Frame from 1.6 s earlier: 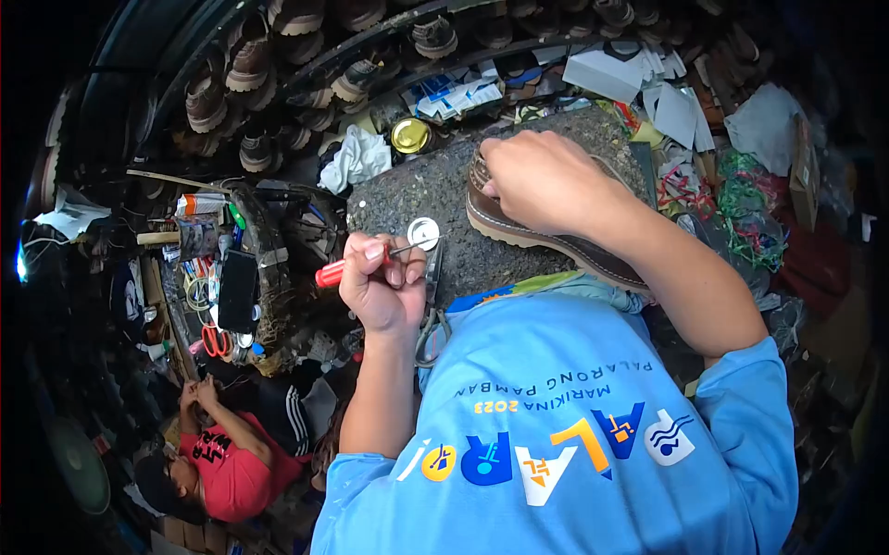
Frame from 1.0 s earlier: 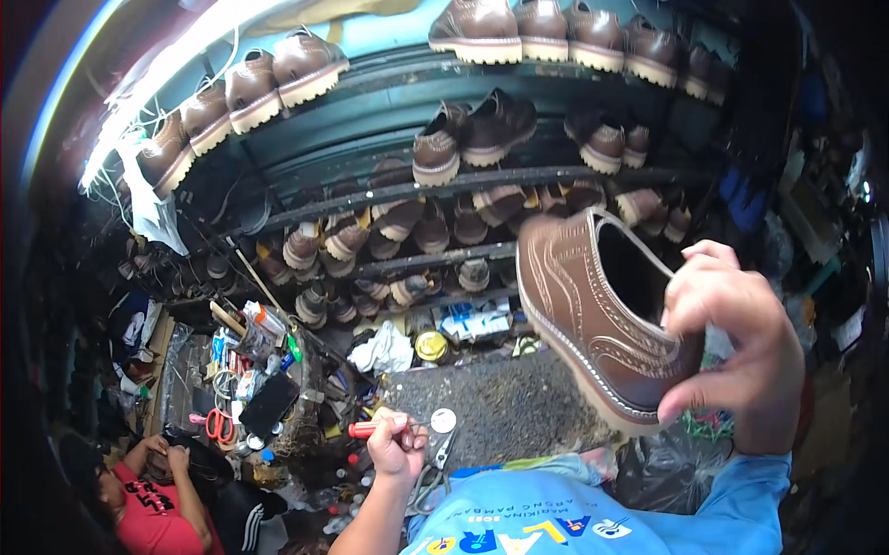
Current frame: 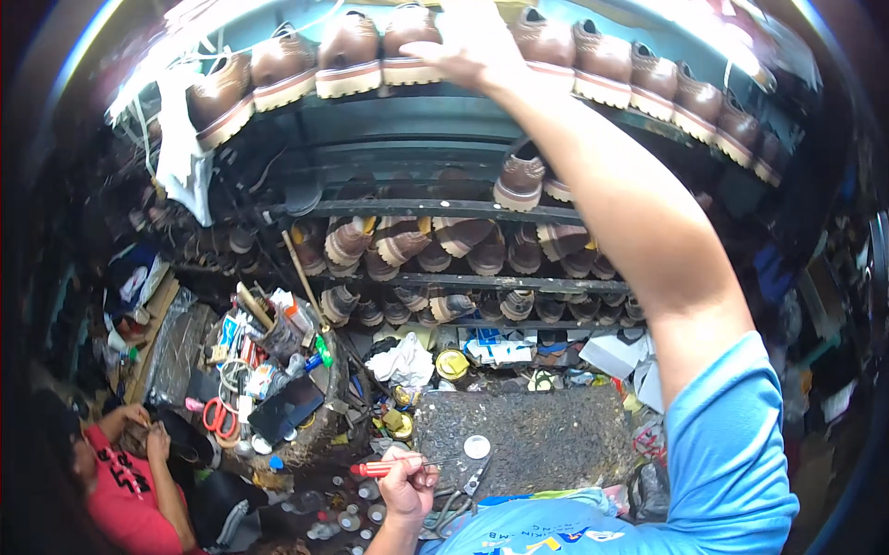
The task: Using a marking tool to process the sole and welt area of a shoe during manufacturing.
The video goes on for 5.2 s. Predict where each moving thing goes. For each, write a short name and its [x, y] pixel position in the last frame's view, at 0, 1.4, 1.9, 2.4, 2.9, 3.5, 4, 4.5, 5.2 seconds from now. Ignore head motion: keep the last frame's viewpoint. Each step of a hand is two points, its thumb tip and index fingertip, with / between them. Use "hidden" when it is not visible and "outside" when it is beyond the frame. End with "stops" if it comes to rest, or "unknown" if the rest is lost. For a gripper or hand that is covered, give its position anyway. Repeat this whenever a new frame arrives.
red-handled screwdriver tool: [385, 469] [428, 445] [396, 462] [388, 461] [400, 462] [435, 441] [433, 440] [575, 434] [581, 440]
brown leather brogue shoe: [472, 35] [640, 344] [457, 175] [448, 169] [448, 169] hidden hidden hidden hidden
brown leather brogue shoe: [542, 53] [542, 53] [542, 53] [533, 44] [660, 186] [589, 430] [591, 427] [582, 423] [580, 424]
left hand: [410, 463]/[404, 465] [453, 440]/[444, 445] [419, 452]/[413, 457] [419, 452]/[412, 452] [427, 451]/[421, 446] [456, 439]/[453, 441] [453, 436]/[450, 439] [597, 436]/[594, 431] [604, 443]/[599, 439]
right hand: [406, 49]/[430, 7] [635, 433]/[687, 414] [469, 222]/[497, 164] [521, 77]/[526, 9] [708, 314]/[731, 248] [646, 475]/[645, 445] [631, 463]/[649, 437] [628, 466]/[643, 441] [626, 468]/[639, 446]

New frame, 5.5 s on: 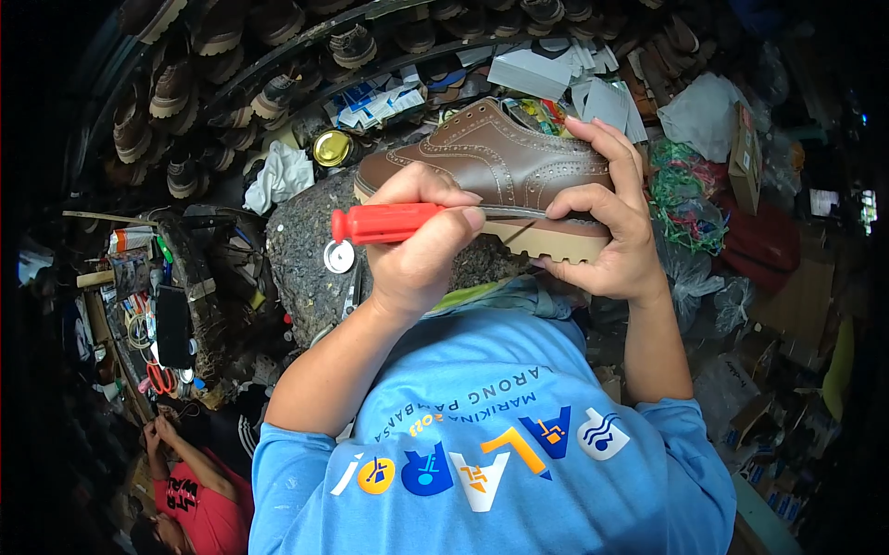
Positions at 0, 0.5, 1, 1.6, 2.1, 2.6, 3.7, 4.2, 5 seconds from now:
red-handled screwdriver tool: [417, 222] [377, 233] [280, 283] [284, 282] [387, 231] [398, 230] [390, 221] [255, 292] [288, 279]
brown leather brogue shoe: [500, 169] [491, 171] [476, 176] [480, 176] [482, 172] [484, 173] [486, 171] [477, 173] [474, 176]
left hand: [463, 214]/[457, 209] [418, 225]/[419, 218] [302, 265]/[301, 268] [304, 265]/[303, 266] [436, 222]/[429, 218] [452, 219]/[441, 217] [431, 206]/[435, 201] [281, 261]/[280, 257] [311, 260]/[309, 262]
right hand: [553, 251]/[562, 215] [562, 249]/[561, 215] [569, 243]/[568, 200] [567, 241]/[568, 201] [563, 245]/[559, 210] [561, 248]/[554, 215] [566, 249]/[558, 212] [566, 246]/[557, 206] [571, 244]/[562, 204]

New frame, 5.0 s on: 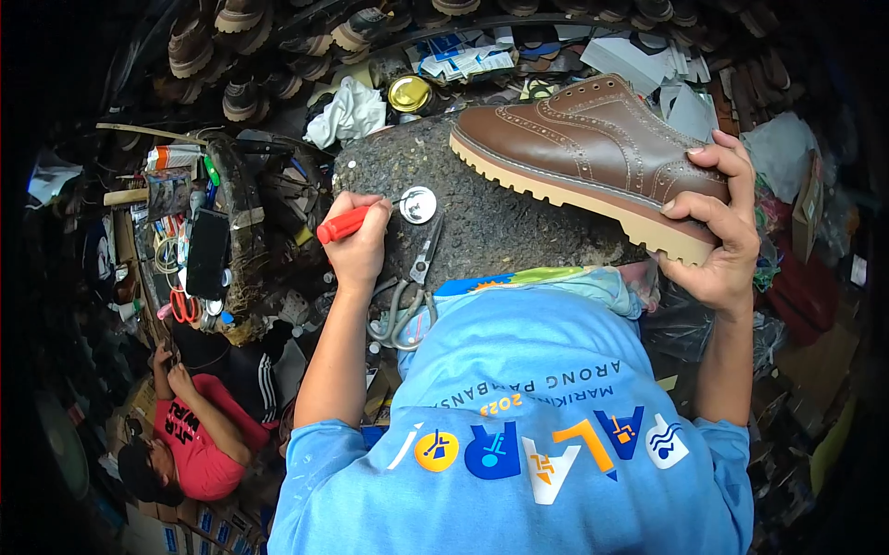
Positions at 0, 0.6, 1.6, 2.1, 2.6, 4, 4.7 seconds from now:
red-handled screwdriver tool: [353, 221] [508, 197] [519, 196] [505, 175] [478, 177] [473, 197] [511, 194]
left hand: [383, 204]/[380, 206] [566, 198]/[559, 190] [584, 201]/[575, 197] [553, 172]/[559, 168] [531, 174]/[525, 164] [533, 194]/[528, 186] [574, 194]/[567, 194]
right hand: [672, 251]/[678, 211] [669, 251]/[670, 215] [666, 251]/[669, 217] [668, 254]/[666, 214] [671, 255]/[667, 207] [669, 254]/[662, 210] [668, 252]/[659, 211]

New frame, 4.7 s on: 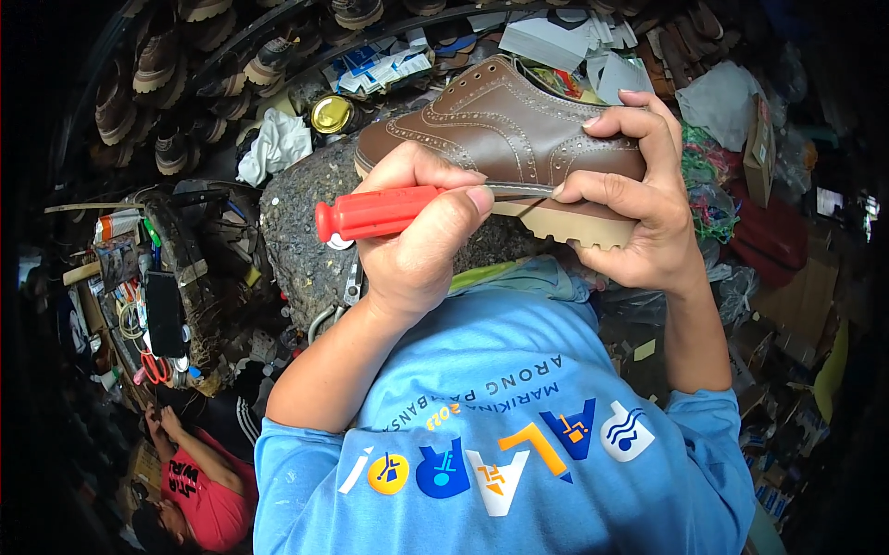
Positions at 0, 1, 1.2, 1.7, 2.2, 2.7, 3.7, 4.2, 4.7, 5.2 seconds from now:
red-handled screwdriver tool: [406, 210] [382, 187] [381, 189] [261, 268] [287, 255] [308, 246] [377, 203] [373, 194] [316, 234] [256, 269]
brown leather brogue shoe: [507, 139] [506, 138] [503, 138] [494, 142] [488, 146] [490, 138] [495, 137] [494, 135] [484, 132] [488, 125]
left hand: [471, 196]/[466, 197] [438, 169]/[442, 161] [432, 170]/[438, 161] [292, 239]/[292, 240] [314, 232]/[313, 236] [364, 218]/[360, 207] [437, 186]/[432, 181] [423, 174]/[429, 161] [351, 210]/[353, 199] [277, 237]/[278, 243]
right hand: [598, 233]/[577, 192] [604, 231]/[582, 182] [602, 229]/[578, 182] [605, 220]/[583, 172] [605, 220]/[580, 172] [598, 227]/[571, 178] [594, 228]/[568, 180] [601, 219]/[567, 173] [599, 206]/[561, 160] [602, 195]/[560, 151]

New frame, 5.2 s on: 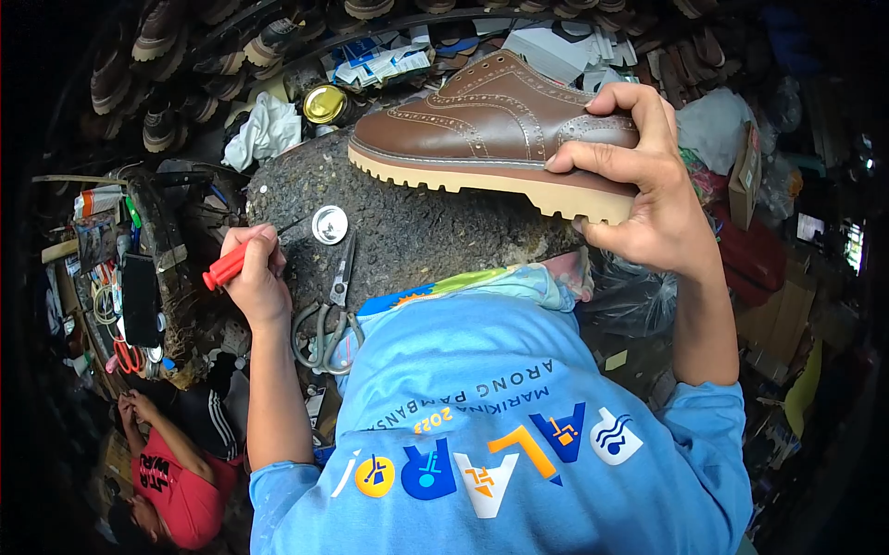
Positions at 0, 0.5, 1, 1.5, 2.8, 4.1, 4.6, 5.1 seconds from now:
red-handled screwdriver tool: [239, 259] [248, 258] [265, 249] [290, 247] [298, 245] [249, 263] [376, 199] [384, 200]
left hand: [263, 228]/[263, 234] [275, 232]/[275, 234] [293, 226]/[292, 228] [338, 218]/[337, 210] [333, 218]/[339, 208] [281, 226]/[278, 225] [440, 184]/[432, 182] [450, 183]/[441, 182]

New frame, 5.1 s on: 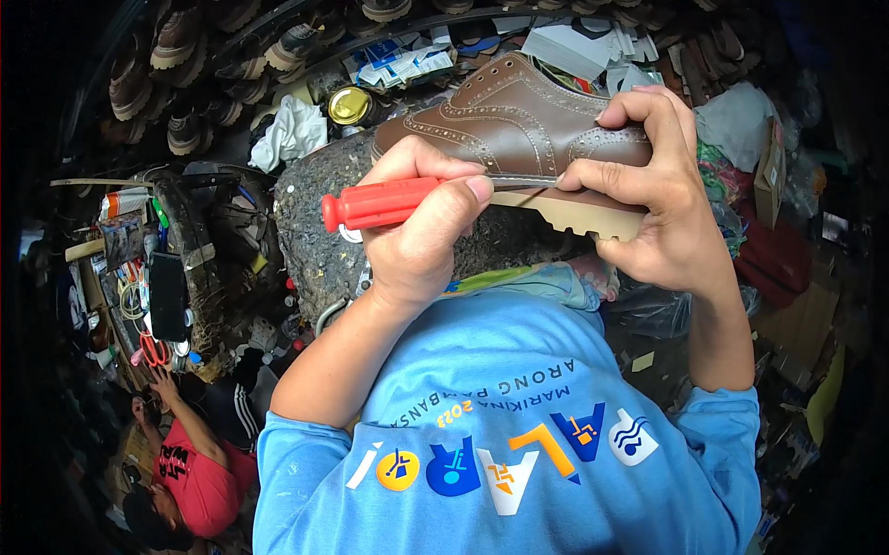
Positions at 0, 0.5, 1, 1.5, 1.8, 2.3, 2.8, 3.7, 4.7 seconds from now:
red-handled screwdriver tool: [408, 200] [387, 190] [390, 193] [283, 243] [292, 245] [291, 246] [402, 196] [392, 194] [261, 239]
left hand: [473, 183]/[464, 182] [446, 173]/[441, 171] [448, 167]/[443, 166] [319, 209]/[322, 203] [319, 224]/[318, 227] [320, 223]/[318, 226] [460, 179]/[449, 179] [452, 177]/[444, 176] [298, 207]/[294, 212]

